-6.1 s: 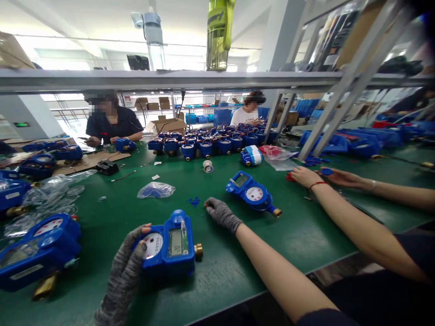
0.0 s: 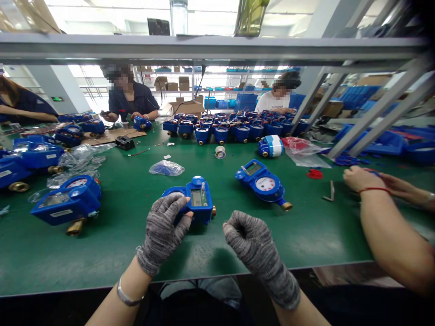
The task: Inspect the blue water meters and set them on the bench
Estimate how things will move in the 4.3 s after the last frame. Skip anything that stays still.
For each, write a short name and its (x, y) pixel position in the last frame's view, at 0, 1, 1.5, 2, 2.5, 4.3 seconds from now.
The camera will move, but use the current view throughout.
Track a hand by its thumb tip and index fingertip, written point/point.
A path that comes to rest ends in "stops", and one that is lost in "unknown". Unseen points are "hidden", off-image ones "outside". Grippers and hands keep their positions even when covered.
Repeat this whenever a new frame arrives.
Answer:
left hand: (187, 213)/(189, 200) (195, 237)/(194, 228) (202, 234)/(203, 232) (199, 233)/(202, 228) (198, 233)/(202, 228) unknown
right hand: (226, 224)/(233, 238) (221, 221)/(228, 233) (215, 212)/(222, 227) (226, 221)/(235, 235) (221, 222)/(228, 235) (226, 249)/(223, 238)

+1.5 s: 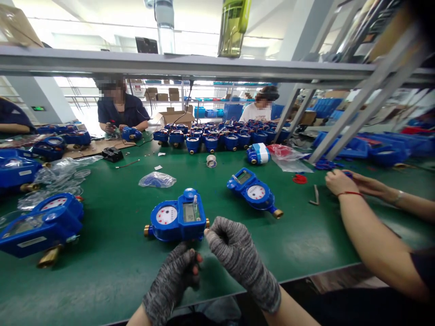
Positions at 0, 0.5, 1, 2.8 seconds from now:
right hand: (208, 228)/(215, 244) (220, 238)/(230, 253) (215, 239)/(223, 254) (221, 267)/(218, 255)

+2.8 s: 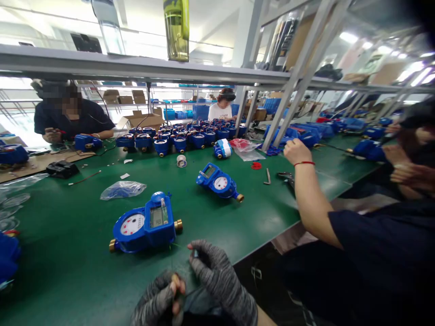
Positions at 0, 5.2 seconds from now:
small pale blue seal with thin wire: (195, 254) (170, 256)
right hand: (192, 259)/(188, 249) (168, 247)/(164, 268)

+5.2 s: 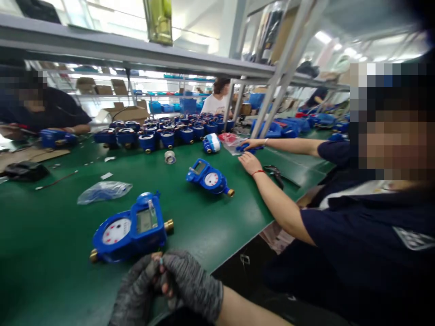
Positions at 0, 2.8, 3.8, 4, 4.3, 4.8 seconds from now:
blue water meter with brass fittings: (132, 232) (132, 232) (128, 223) (127, 223) stops
small pale blue seal with thin wire: (160, 262) hidden (212, 212) (197, 213) (187, 211) (173, 215)

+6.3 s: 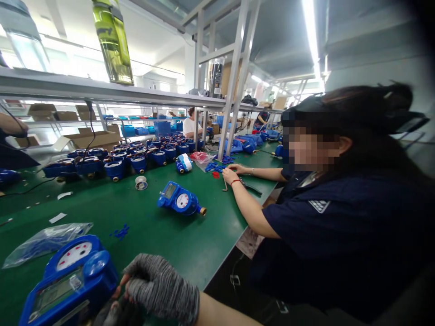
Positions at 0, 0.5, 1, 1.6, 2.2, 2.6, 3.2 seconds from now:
small pale blue seal with thin wire: hidden (130, 301) (136, 299) (135, 295) (135, 296) (137, 286) (134, 300)
right hand: (130, 290)/(121, 282) outside/(119, 302) (133, 308)/(133, 297) (135, 298)/(132, 288) (137, 308)/(134, 286) (138, 289)/(134, 283) (142, 306)/(133, 286)

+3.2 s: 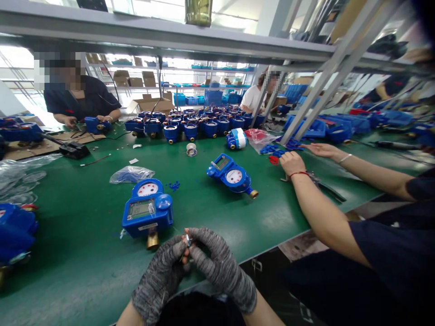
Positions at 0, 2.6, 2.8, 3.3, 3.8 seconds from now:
small pale blue seal with thin wire: (188, 240) hidden hidden hidden (196, 244)

